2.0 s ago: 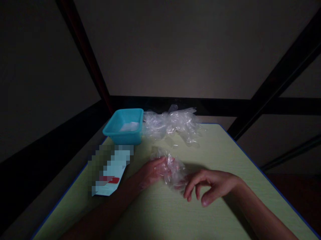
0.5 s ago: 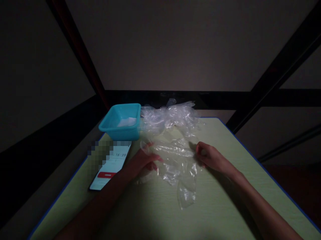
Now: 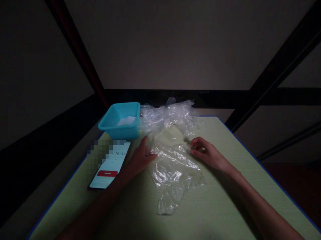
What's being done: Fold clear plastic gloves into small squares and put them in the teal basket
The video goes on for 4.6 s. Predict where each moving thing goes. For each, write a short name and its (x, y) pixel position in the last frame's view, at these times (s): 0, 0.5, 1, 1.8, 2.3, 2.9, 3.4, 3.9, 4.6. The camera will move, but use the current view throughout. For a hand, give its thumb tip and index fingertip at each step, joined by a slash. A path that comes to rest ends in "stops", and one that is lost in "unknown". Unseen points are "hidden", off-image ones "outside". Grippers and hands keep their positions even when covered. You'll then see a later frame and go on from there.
clear plastic glove: (175, 171) (178, 171) (179, 176) (180, 177) (178, 175) (179, 174) (179, 179) (181, 175) (178, 175)
left hand: (157, 155)/(148, 137) (153, 157)/(148, 137) (171, 162)/(175, 160) (172, 171)/(175, 173) (172, 178)/(163, 155) (171, 176)/(159, 152) (178, 163)/(175, 149) (172, 167)/(170, 151) (173, 182)/(180, 181)
right hand: (190, 151)/(192, 147) (196, 146)/(196, 140) (180, 157)/(171, 151) (177, 159)/(172, 149) (177, 159)/(175, 147) (189, 152)/(190, 141) (179, 161)/(174, 149) (189, 162)/(187, 148) (200, 198)/(190, 191)

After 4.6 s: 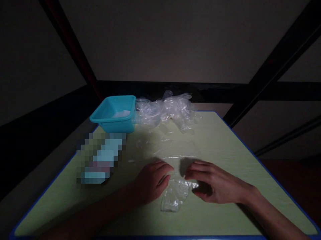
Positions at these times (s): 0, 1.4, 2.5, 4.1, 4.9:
clear plastic glove: (173, 168) (204, 188) (185, 172) (177, 171) (173, 169)
right hand: (195, 190)/(184, 183) (198, 154)/(198, 161) (191, 146)/(196, 149) (193, 146)/(189, 149) (203, 151)/(194, 153)

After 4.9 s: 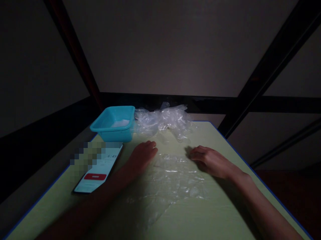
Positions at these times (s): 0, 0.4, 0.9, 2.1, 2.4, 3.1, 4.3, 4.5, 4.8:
clear plastic glove: (170, 179) (171, 181) (171, 180) (171, 175) (170, 175) (165, 176) (166, 172) stops
left hand: (151, 152)/(155, 154) (169, 176)/(171, 157) (168, 183)/(170, 159) (167, 181)/(167, 157) (167, 180)/(168, 155) (161, 181)/(166, 186) (166, 179)/(164, 177) (164, 175)/(162, 176) (163, 171)/(163, 172)
right hand: (199, 160)/(190, 162) (178, 177)/(173, 156) (180, 180)/(177, 153) (183, 173)/(180, 150) (183, 173)/(179, 149) (168, 214)/(169, 200) (173, 179)/(171, 186) (172, 174)/(171, 179) (173, 180)/(172, 179)

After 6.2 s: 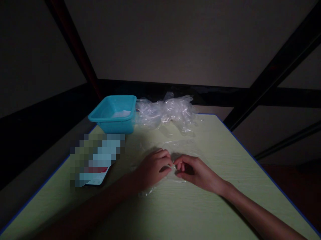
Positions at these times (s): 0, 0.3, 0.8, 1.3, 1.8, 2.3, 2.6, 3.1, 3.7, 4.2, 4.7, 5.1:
left hand: (169, 167)/(171, 170) (162, 157)/(165, 159) (162, 154)/(166, 151) (162, 162)/(168, 152) (163, 158)/(168, 151) (160, 158)/(166, 146) (160, 154)/(166, 145) (167, 165)/(171, 148) (175, 179)/(174, 156) (174, 177)/(175, 156) (171, 171)/(173, 151) (153, 150)/(154, 141)
right hand: (177, 175)/(176, 171) (176, 179)/(176, 173) (176, 180)/(175, 174) (175, 179)/(174, 175) (176, 179)/(174, 175) (176, 179)/(173, 175) (176, 180)/(175, 177) (178, 171)/(177, 174) (179, 168)/(183, 171) (176, 179)/(184, 179) (180, 173)/(185, 174) (188, 160)/(182, 157)

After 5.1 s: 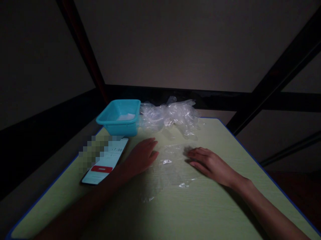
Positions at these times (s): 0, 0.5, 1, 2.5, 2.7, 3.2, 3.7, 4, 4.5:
clear plastic glove: (171, 169) (170, 169) (170, 169) (180, 190) (180, 189) (182, 186) (181, 180) (179, 174) (178, 178)
left hand: (156, 152)/(157, 143) (151, 154)/(153, 149) (157, 153)/(158, 141) (166, 167)/(168, 149) (166, 166)/(169, 149) (168, 156)/(164, 143) (166, 158)/(165, 153) (163, 154)/(162, 151) (162, 163)/(164, 152)
right hand: (190, 163)/(185, 160) (194, 155)/(195, 159) (193, 157)/(192, 160) (191, 157)/(190, 142) (192, 158)/(190, 142) (190, 150)/(193, 138) (193, 147)/(192, 135) (193, 158)/(190, 136) (195, 165)/(188, 140)

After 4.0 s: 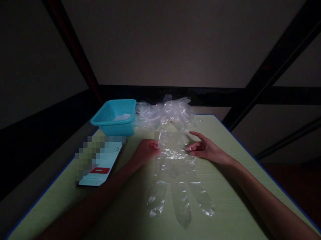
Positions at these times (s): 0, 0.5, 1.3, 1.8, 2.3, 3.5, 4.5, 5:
clear plastic glove: (177, 171) (176, 175) (176, 170) (177, 176) (177, 180) (176, 180) (176, 182) (174, 174)
left hand: (160, 153)/(159, 149) (160, 161)/(161, 150) (158, 156)/(157, 158) (160, 157)/(164, 158) (159, 165)/(163, 163) (156, 158)/(157, 163) (164, 169)/(171, 162) (161, 164)/(166, 155)
right hand: (190, 154)/(187, 133) (192, 161)/(184, 137) (189, 157)/(189, 130) (191, 153)/(185, 145) (190, 161)/(188, 163) (192, 156)/(191, 161) (179, 171)/(170, 159) (178, 165)/(173, 152)

